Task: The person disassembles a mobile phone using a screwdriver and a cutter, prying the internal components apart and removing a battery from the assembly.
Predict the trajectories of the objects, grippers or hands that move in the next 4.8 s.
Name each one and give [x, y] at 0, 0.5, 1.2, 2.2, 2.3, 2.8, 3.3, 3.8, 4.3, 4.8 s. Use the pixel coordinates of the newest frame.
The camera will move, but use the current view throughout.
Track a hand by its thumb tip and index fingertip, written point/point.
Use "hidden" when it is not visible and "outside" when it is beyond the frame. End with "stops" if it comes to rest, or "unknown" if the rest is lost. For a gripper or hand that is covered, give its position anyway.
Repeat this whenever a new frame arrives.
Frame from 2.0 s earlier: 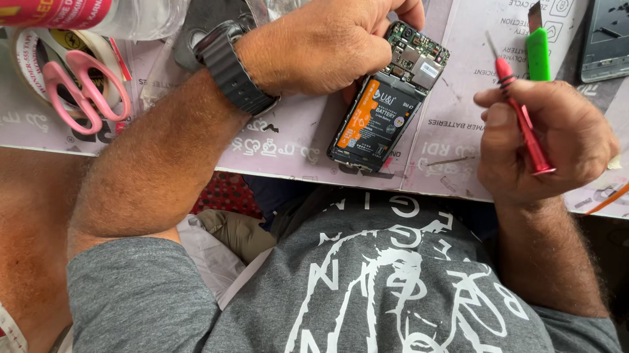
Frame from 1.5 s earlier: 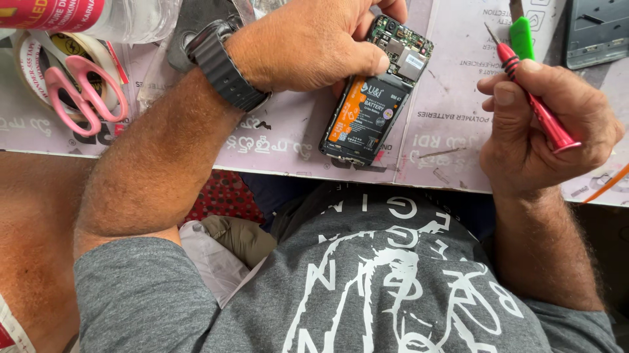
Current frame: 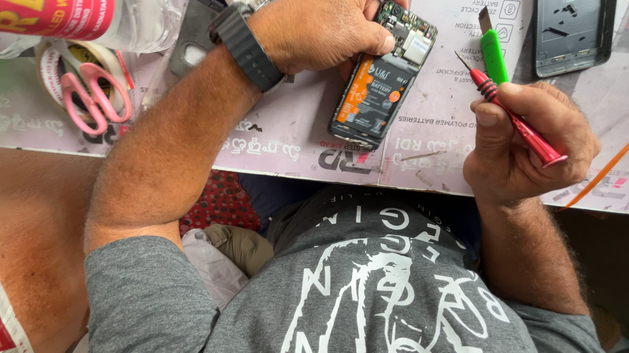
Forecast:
opened smartphone with exposed battery: [383, 76] [391, 74] [395, 69] [400, 57] [425, 70] [407, 78] [400, 60] [399, 57] [399, 58] [397, 63]
red precision screwdriver: [514, 114] [510, 105] [513, 101] [536, 117] [537, 112] [479, 117] [456, 126] [452, 131] [406, 134] [399, 142]
left hand: [388, 48]/[402, 18] [400, 34]/outside [419, 104]/[378, 15] [389, 84]/[386, 59] [398, 107]/[396, 75] [390, 83]/[397, 57] [353, 114]/[390, 75] [354, 110]/[385, 75] [360, 118]/[389, 79] [358, 121]/[385, 82]
right hand: [479, 108]/[510, 91] [491, 99]/[521, 87] [476, 96]/[511, 84] [509, 106]/[537, 97] [509, 100]/[535, 91] [453, 113]/[484, 97] [443, 132]/[515, 109] [433, 136]/[481, 109] [395, 170]/[412, 147] [402, 171]/[406, 153]

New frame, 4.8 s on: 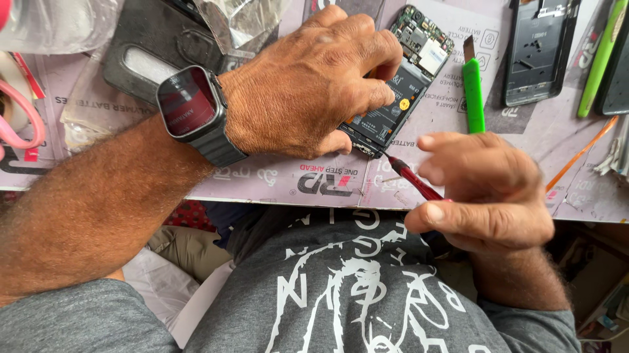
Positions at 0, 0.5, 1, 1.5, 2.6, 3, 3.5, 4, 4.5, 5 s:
opened smartphone with exposed battery: [398, 83] [396, 80] [397, 78] [394, 79] [396, 79] [396, 79] [398, 77] [398, 76] [408, 60] [403, 70]
red precision screwdriver: [417, 182] [420, 165] [421, 174] [422, 173] [429, 165] [432, 168] [433, 167] [452, 158] [459, 155] [465, 139]
left hand: [349, 139]/[385, 104] [344, 145]/[381, 103] [345, 146]/[379, 102] [343, 143]/[384, 99] [341, 145]/[382, 101] [344, 143]/[387, 100] [344, 140]/[387, 95] [346, 144]/[392, 91] [361, 148]/[375, 115] [370, 141]/[391, 107]
right hand: [419, 212]/[427, 196] [431, 196]/[439, 181] [420, 195]/[423, 181] [424, 187]/[431, 176] [422, 177]/[442, 162] [421, 177]/[452, 166] [423, 177]/[451, 165] [455, 169]/[484, 144] [453, 159]/[495, 141] [448, 137]/[498, 117]

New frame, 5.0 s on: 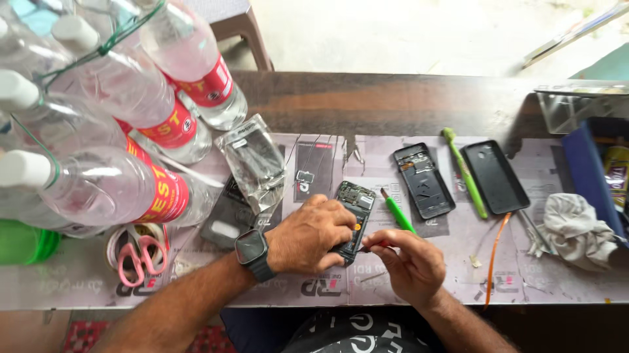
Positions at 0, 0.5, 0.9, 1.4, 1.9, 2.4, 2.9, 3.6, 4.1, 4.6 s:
opened smartphone with exposed battery: [351, 221] [359, 210] [369, 221] [342, 232] [332, 236] [330, 232] [340, 226] [345, 246] [345, 246] [310, 239]
red precision screwdriver: [384, 247] [383, 238] [392, 246] [393, 270] [373, 271] [375, 265] [398, 252] [496, 252] [452, 248] [359, 274]
left hand: [340, 267]/[345, 243] [348, 258]/[354, 243] [347, 258]/[358, 247] [327, 250]/[340, 249] [335, 263]/[339, 259] [346, 275]/[358, 251] [350, 265]/[364, 239] [401, 222]/[406, 222] [352, 240]/[356, 226] [319, 278]/[326, 258]
right hand: [379, 249]/[390, 230] [376, 243]/[387, 222] [390, 249]/[398, 229] [403, 275]/[424, 254] [380, 277]/[388, 252] [384, 271]/[396, 246] [407, 254]/[431, 239] [513, 259]/[558, 250] [466, 254]/[500, 237] [365, 278]/[373, 256]

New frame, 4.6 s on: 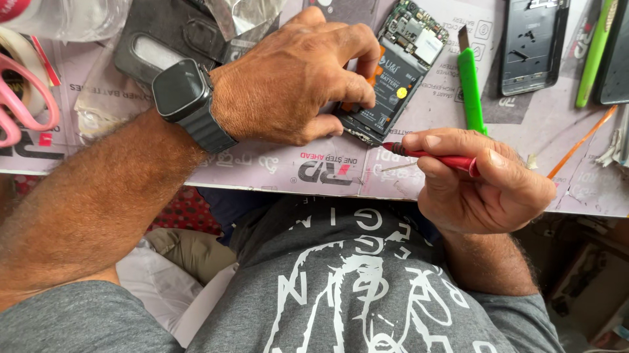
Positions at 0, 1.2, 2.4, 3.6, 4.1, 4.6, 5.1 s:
opened smartphone with exposed battery: [392, 75] [376, 63] [376, 63] [385, 61] [390, 62] stops
red precision screwdriver: [434, 157] [395, 153] [389, 145] [388, 146] [390, 148] [396, 150] [401, 146]
left hand: [340, 135]/[363, 109] [341, 123]/[358, 105] [333, 125]/[352, 105] [333, 128]/[352, 107] [332, 130]/[346, 109] [333, 131]/[347, 108] [342, 140]/[362, 119]
right hand: [435, 162]/[492, 140] [380, 182]/[408, 159] [382, 157]/[386, 146] [378, 160]/[387, 143] [380, 165]/[391, 147] [396, 154]/[395, 144] [402, 149]/[404, 133]

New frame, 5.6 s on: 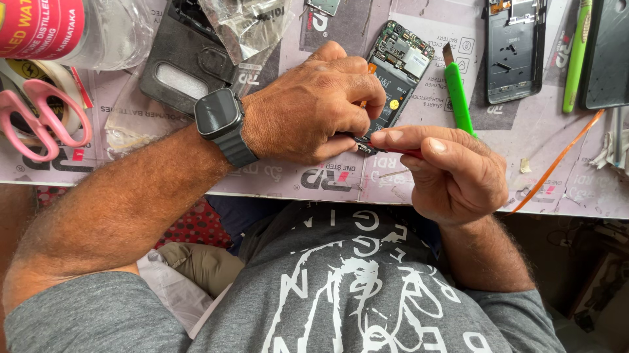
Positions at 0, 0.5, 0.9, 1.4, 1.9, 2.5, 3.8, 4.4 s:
opened smartphone with exposed battery: [386, 88] [395, 90] [395, 91] [394, 90] [393, 92] [396, 89] [400, 89] [409, 87]
red precision screwdriver: [413, 153] [440, 165] [440, 164] [410, 175] [417, 168] [414, 168] [430, 163] [435, 161]
left hand: [355, 145]/[349, 140] [354, 143]/[350, 137] [354, 144]/[350, 138] [353, 144]/[348, 138] [355, 144]/[352, 136] [354, 144]/[352, 136] [355, 142]/[351, 135] [357, 138]/[358, 129]
right hand: [415, 156]/[427, 133] [440, 171]/[480, 148] [434, 169]/[476, 149] [396, 195]/[411, 178] [421, 179]/[417, 166] [408, 180]/[413, 165] [424, 175]/[447, 158] [426, 165]/[442, 156]

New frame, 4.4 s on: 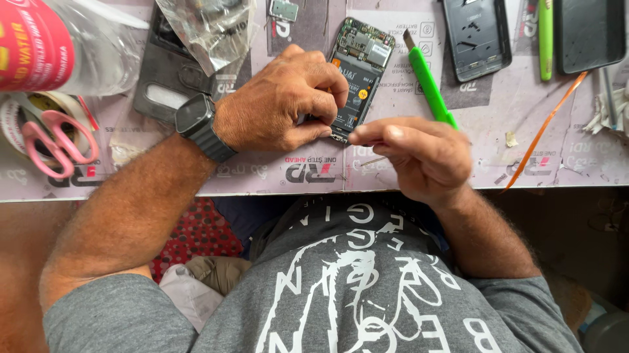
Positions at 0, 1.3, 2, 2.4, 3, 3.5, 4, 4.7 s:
opened smartphone with exposed battery: [355, 81] [367, 92] [367, 92] [367, 92] [367, 92] [370, 75] [358, 76] [356, 85]
red precision screwdriver: [381, 143] [572, 98] [575, 83] [519, 80] [454, 123] [424, 139] [423, 133] [420, 138]
left hand: [324, 136]/[322, 127] [494, 36]/[502, 44] [479, 85]/[487, 75] [475, 28]/[495, 10] [340, 104]/[357, 81] [335, 125]/[357, 95] [329, 125]/[349, 93] [329, 125]/[353, 93]
right hand: [378, 149]/[381, 136] [593, 103]/outside [596, 83]/outside [510, 82]/[567, 64] [457, 128]/[505, 101] [425, 146]/[466, 120] [420, 141]/[462, 120] [408, 137]/[423, 121]

